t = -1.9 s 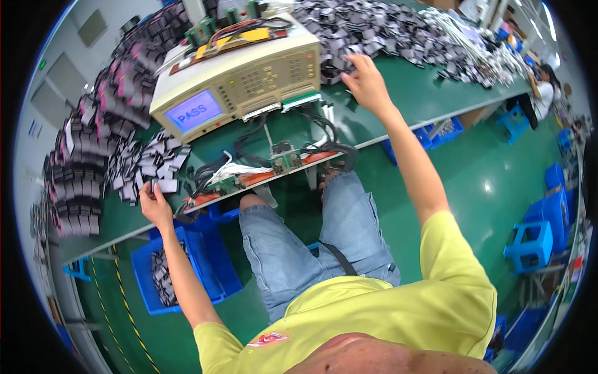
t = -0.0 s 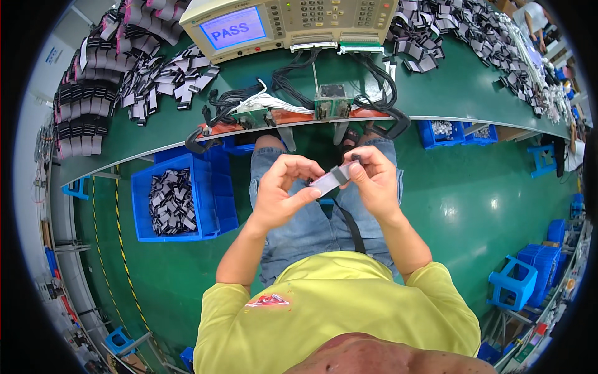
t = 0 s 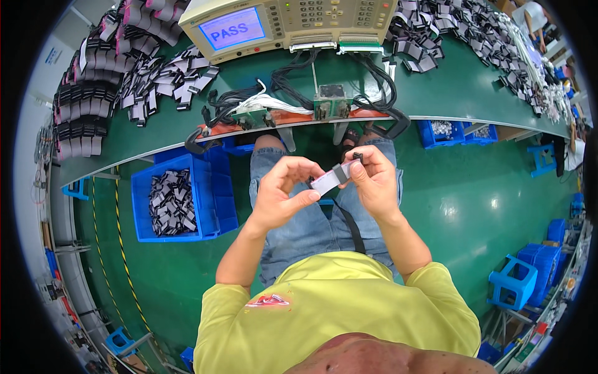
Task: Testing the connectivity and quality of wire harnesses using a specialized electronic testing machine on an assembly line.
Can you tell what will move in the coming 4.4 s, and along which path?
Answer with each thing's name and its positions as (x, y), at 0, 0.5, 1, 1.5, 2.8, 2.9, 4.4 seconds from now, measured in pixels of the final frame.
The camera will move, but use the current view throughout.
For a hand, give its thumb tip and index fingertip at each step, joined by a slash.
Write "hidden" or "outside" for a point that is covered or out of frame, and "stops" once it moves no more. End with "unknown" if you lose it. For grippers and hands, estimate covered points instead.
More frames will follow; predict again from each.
grey ribbon cable with black connectors: (334, 178) (323, 177) (316, 141) (315, 140) (314, 142) (314, 142) (315, 152)
left hand: (319, 189)/(316, 175) (309, 188)/(299, 176) (301, 149)/(293, 141) (297, 146)/(291, 137) (298, 147)/(291, 136) (298, 147)/(291, 136) (300, 160)/(288, 151)
right hand: (349, 166)/(345, 158) (342, 184)/(345, 172) (336, 143)/(340, 128) (336, 141)/(340, 128) (335, 148)/(341, 132) (335, 148)/(342, 132) (334, 157)/(340, 142)

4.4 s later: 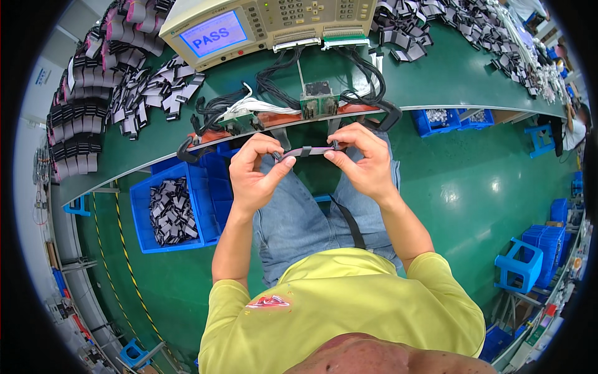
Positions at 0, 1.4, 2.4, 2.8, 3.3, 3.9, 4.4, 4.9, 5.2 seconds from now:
grey ribbon cable with black connectors: (306, 151) (304, 149) (320, 164) (315, 167) (312, 128) (313, 120) (313, 118) (304, 140) (307, 127)
left hand: (292, 160)/(279, 152) (289, 155)/(279, 145) (302, 171)/(287, 165) (311, 174)/(285, 173) (304, 137)/(290, 126) (298, 134)/(288, 114) (299, 134)/(289, 112) (305, 145)/(297, 131) (307, 132)/(300, 122)
right hand: (326, 155)/(331, 140) (325, 158)/(330, 142) (337, 177)/(345, 161) (330, 173)/(336, 156) (332, 127)/(339, 112) (334, 118)/(344, 110) (334, 114)/(344, 108) (304, 146)/(311, 134) (307, 127)/(315, 127)

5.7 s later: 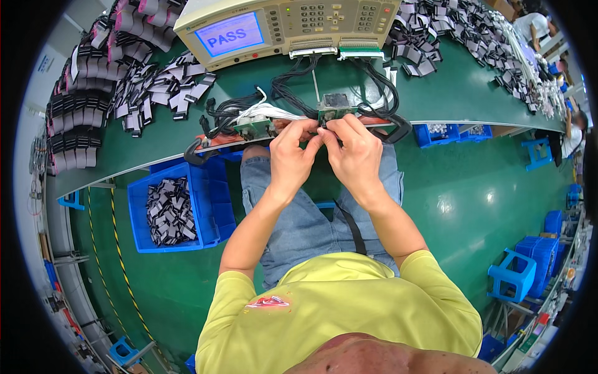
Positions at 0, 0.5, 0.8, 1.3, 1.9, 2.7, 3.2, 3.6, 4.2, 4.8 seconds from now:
grey ribbon cable with black connectors: (320, 128) (316, 122) (322, 144) (323, 141) (322, 143) hidden hidden hidden hidden hidden
grey ribbon cable with black connectors: hidden hidden hidden hidden hidden hidden hidden (167, 110) (321, 157) (334, 171)
left hand: (321, 136)/(315, 124) (318, 127)/(313, 123) (280, 142)/(274, 142) (184, 107)/(170, 97) (186, 90)/(179, 88) (178, 94)/(171, 96) (175, 98)/(169, 99) (171, 105)/(168, 104) (304, 158)/(305, 160) (318, 180)/(322, 167)
right hand: (324, 129)/(330, 129) (321, 122)/(331, 125) (326, 131)/(335, 126) (343, 138)/(342, 128) (332, 131)/(344, 131) (301, 189)/(318, 187) (406, 32)/(415, 43) (410, 33)/(413, 29) (345, 168)/(343, 149) (343, 166)/(346, 156)

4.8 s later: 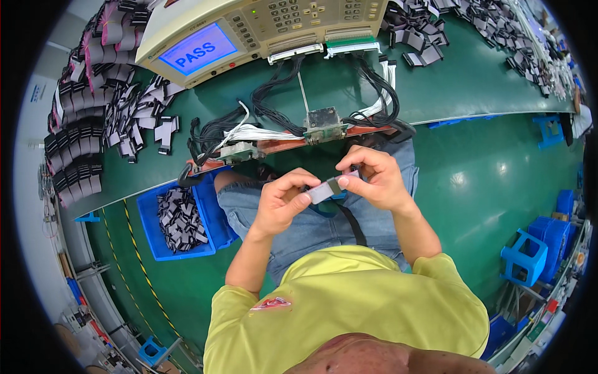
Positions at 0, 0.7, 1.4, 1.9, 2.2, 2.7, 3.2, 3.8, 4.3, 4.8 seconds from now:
grey ribbon cable with black connectors: (329, 188) (321, 152) (317, 150) (318, 151) (319, 151) (318, 150) (318, 150) (317, 150) (318, 151) (321, 157)
left hand: (312, 199)/(316, 183) (307, 168)/(296, 159) (302, 164)/(292, 152) (301, 164)/(292, 153) (302, 166)/(293, 154) (300, 165)/(293, 153) (303, 164)/(292, 154) (303, 165)/(294, 153) (303, 164)/(293, 152) (306, 171)/(297, 161)
right hand: (339, 182)/(341, 170) (338, 150)/(351, 141) (339, 147)/(352, 139) (339, 147)/(352, 139) (340, 147)/(352, 141) (339, 147)/(352, 141) (339, 146)/(351, 138) (339, 145)/(351, 139) (342, 144)/(352, 140) (342, 153)/(354, 147)

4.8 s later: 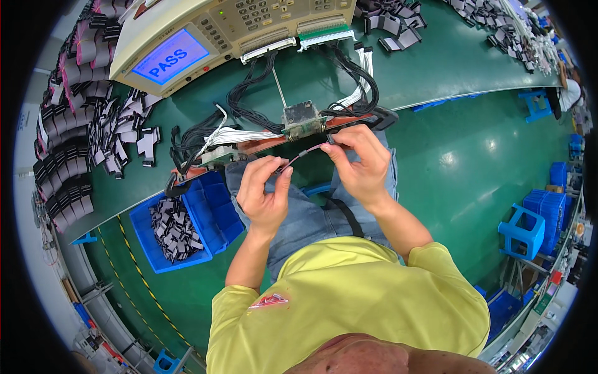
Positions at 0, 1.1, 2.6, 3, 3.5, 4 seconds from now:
grey ribbon cable with black connectors: (304, 152) (300, 146) (298, 142) (301, 163) (294, 141) (293, 139)
left hand: (290, 168)/(279, 159) (287, 161)/(275, 152) (289, 162)/(277, 151) (299, 167)/(291, 156) (297, 146)/(291, 142) (296, 144)/(289, 142)
right hand: (325, 146)/(336, 138) (322, 139)/(333, 132) (319, 132)/(335, 130) (301, 173)/(308, 161) (298, 143)/(303, 141) (296, 142)/(302, 141)

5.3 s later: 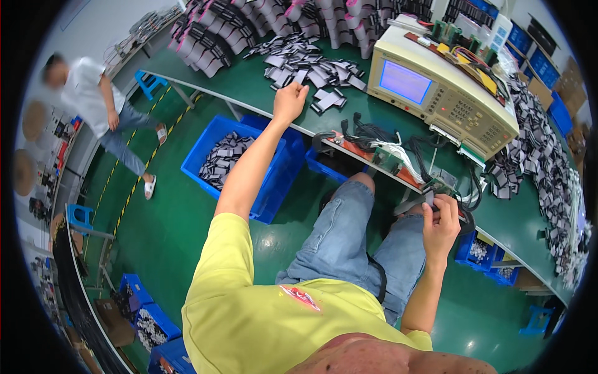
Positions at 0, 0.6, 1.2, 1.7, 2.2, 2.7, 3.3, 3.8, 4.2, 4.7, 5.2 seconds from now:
grey ribbon cable with black connectors: (415, 202) (422, 190) hidden hidden hidden hidden hidden hidden hidden hidden hidden
grey ribbon cable with black connectors: hidden hidden hidden (305, 98) (275, 87) (368, 253) (378, 259) (419, 207) (418, 202) (426, 200) (425, 201)
left hand: (308, 88)/(302, 93) (316, 98)/(308, 91) (313, 104)/(305, 99) (312, 102)/(308, 97) (280, 90)/(279, 87) (355, 247)/(354, 246) (362, 260)/(364, 252) (403, 205)/(401, 195) (399, 206)/(404, 190) (407, 207)/(410, 191) (406, 208)/(410, 191)
right hand: (428, 204)/(436, 201) (415, 199)/(425, 201) (390, 231)/(400, 240) (518, 154)/(527, 156) (443, 241)/(451, 237) (372, 264)/(380, 254) (387, 267)/(390, 264) (429, 214)/(436, 209) (430, 209)/(440, 208) (439, 205)/(447, 206) (437, 207)/(446, 207)

